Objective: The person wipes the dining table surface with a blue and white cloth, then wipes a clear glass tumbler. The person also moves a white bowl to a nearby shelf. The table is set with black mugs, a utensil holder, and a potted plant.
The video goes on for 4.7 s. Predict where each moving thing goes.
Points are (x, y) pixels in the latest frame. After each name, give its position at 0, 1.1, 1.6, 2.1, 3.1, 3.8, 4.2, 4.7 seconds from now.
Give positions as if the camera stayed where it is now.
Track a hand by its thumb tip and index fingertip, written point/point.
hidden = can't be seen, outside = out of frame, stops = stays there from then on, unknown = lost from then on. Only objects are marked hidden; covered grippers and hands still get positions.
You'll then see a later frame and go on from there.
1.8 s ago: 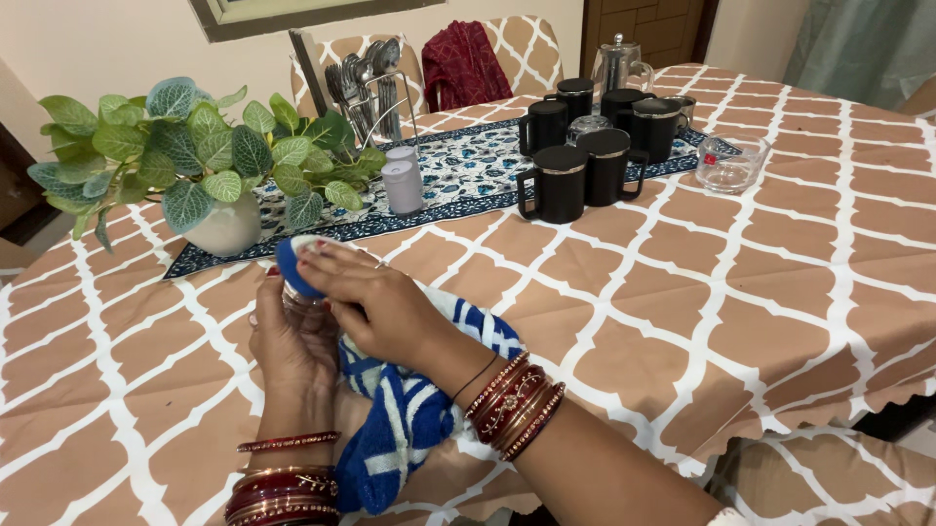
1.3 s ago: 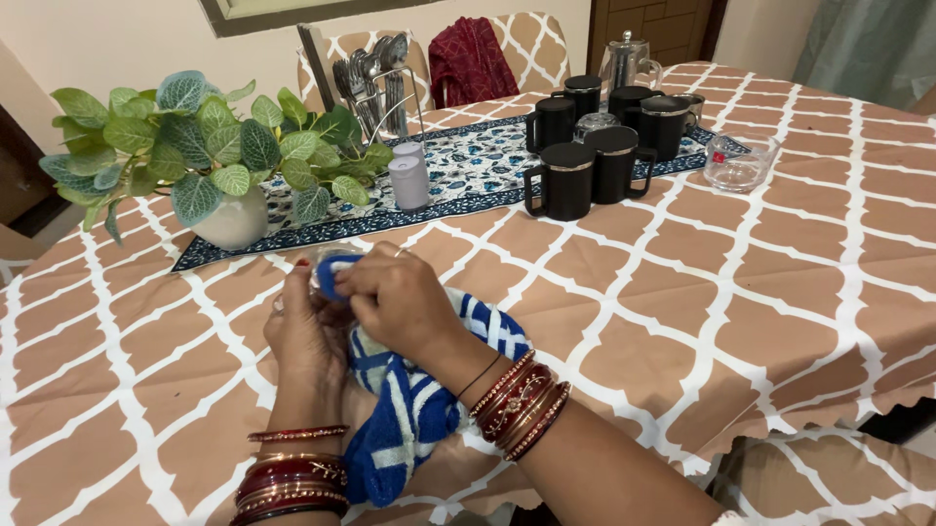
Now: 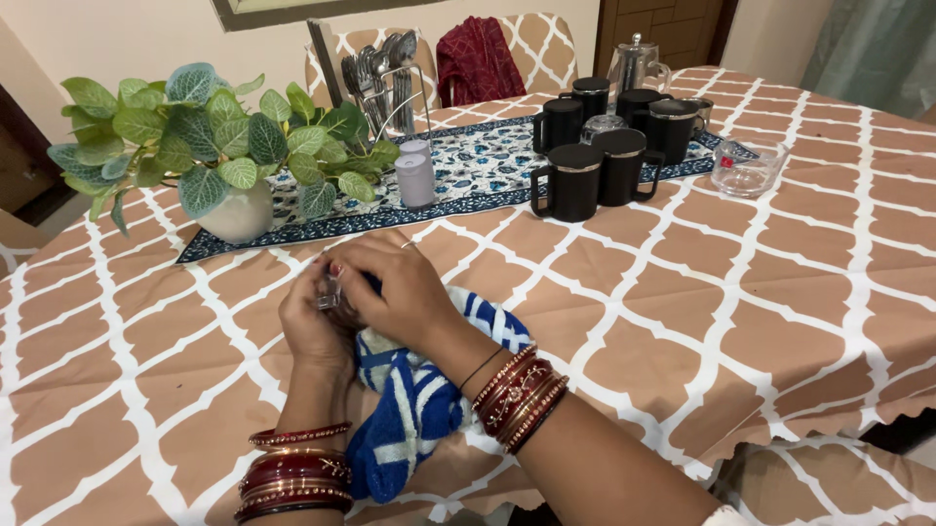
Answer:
clear glass cup: (336, 288) (352, 277) (342, 278) (332, 295) (336, 288) (293, 292) (304, 290) (325, 298)
left hand: (309, 266)/(328, 266) (300, 261)/(322, 257) (301, 263)/(322, 251) (298, 268)/(312, 264) (297, 258)/(319, 253) (251, 274)/(290, 255) (259, 268)/(296, 260) (288, 273)/(313, 261)
right hand: (339, 270)/(331, 256) (386, 221)/(377, 253) (352, 288)/(349, 275) (357, 332)/(333, 313) (343, 264)/(349, 291) (295, 302)/(290, 278) (286, 328)/(314, 318) (321, 316)/(322, 309)

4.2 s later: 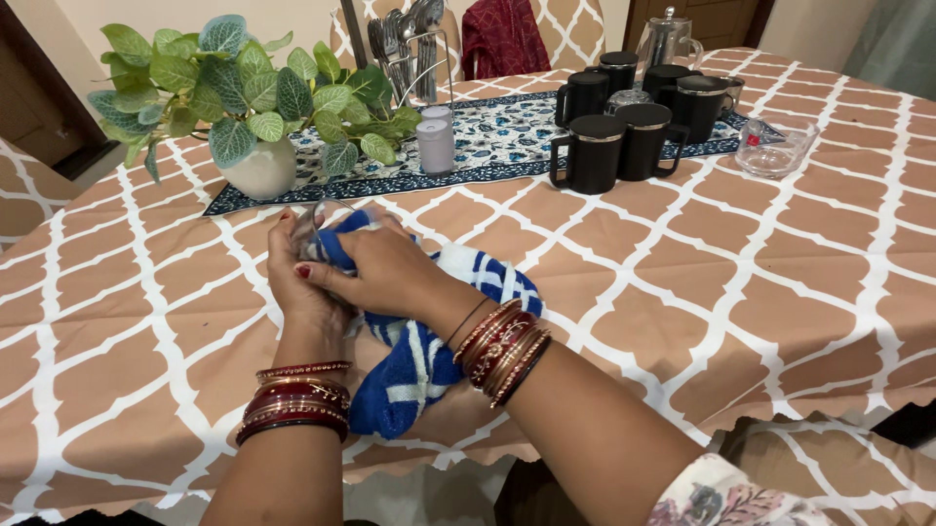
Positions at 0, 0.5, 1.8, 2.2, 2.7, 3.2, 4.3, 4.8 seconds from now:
clear glass cup: (325, 243) (345, 252) (376, 238) (371, 245) (371, 252) (361, 253) (351, 226) (330, 249)
left hand: (283, 218)/(319, 213) (310, 225)/(334, 216) (326, 213)/(351, 239) (328, 216)/(340, 254) (336, 222)/(357, 241) (334, 226)/(355, 249) (303, 222)/(329, 230) (290, 210)/(316, 221)
right hand: (308, 275)/(334, 269) (341, 267)/(342, 261) (404, 186)/(394, 192) (403, 188)/(388, 212) (368, 222)/(367, 203) (362, 226)/(362, 206) (357, 227)/(381, 203) (332, 272)/(319, 209)

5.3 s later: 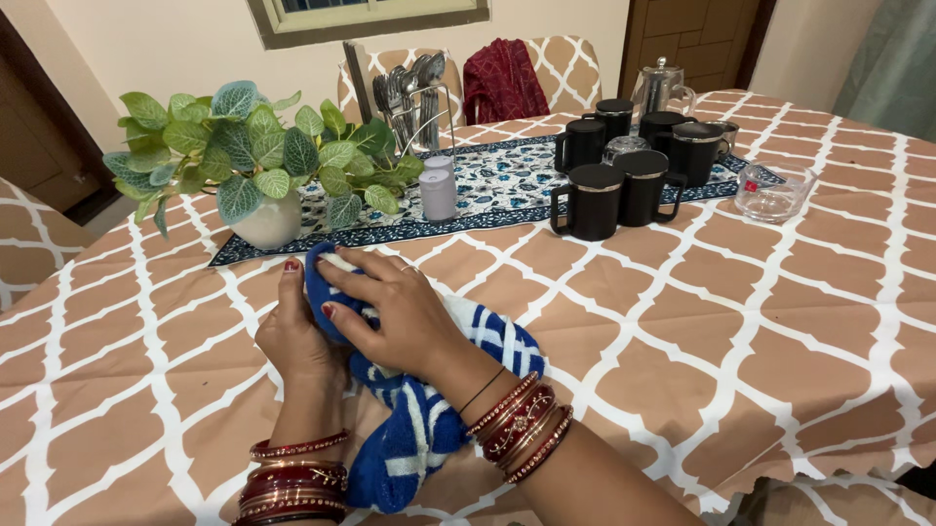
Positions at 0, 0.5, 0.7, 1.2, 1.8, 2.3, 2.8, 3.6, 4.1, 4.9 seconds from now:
clear glass cup: (331, 304) (332, 303) (331, 298) (326, 284) (321, 270) (328, 283) (330, 280) (340, 285) (346, 288) (371, 289)
left hand: (288, 265)/(310, 294) (293, 276)/(311, 303) (307, 261)/(328, 281) (317, 249)/(336, 268) (261, 273)/(300, 282) (278, 269)/(316, 295) (284, 264)/(312, 291) (288, 258)/(324, 285) (298, 267)/(313, 266) (341, 251)/(364, 263)
right hand: (334, 308)/(326, 264) (339, 339)/(346, 253) (350, 337)/(339, 256) (366, 329)/(355, 236) (382, 319)/(350, 282) (372, 321)/(373, 257) (372, 312)/(370, 245) (360, 325)/(325, 271) (401, 266)/(403, 263) (403, 264)/(393, 238)

